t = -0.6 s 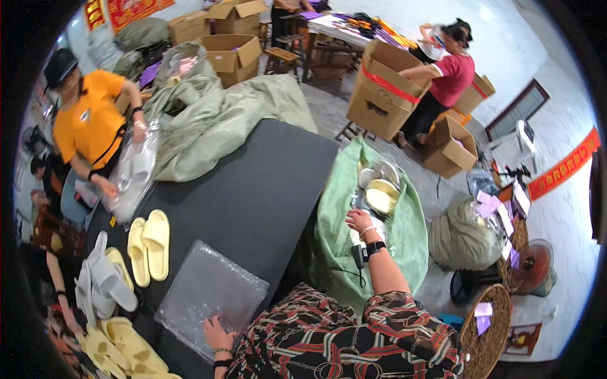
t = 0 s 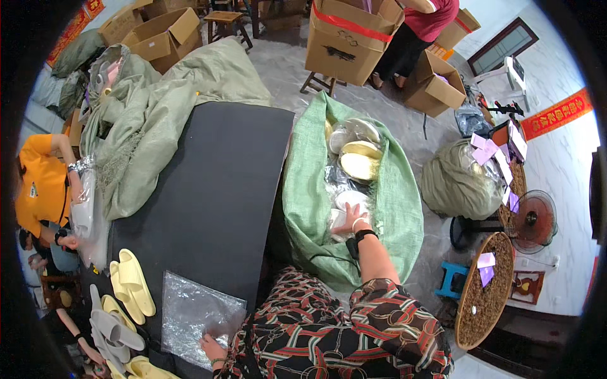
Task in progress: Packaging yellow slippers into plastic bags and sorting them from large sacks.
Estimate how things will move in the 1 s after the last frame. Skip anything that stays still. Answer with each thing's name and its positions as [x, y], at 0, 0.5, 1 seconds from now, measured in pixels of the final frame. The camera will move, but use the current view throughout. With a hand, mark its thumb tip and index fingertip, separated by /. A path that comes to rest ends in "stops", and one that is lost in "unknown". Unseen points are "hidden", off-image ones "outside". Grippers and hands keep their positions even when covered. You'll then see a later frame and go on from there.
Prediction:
white slippers in clear plastic bag: [349, 210] [353, 212] [368, 180]
left hand: [228, 346]/[208, 337] [228, 344]/[209, 334] [219, 333]/[214, 332]
right hand: [333, 234]/[349, 204] [342, 230]/[343, 210] [390, 187]/[389, 168]

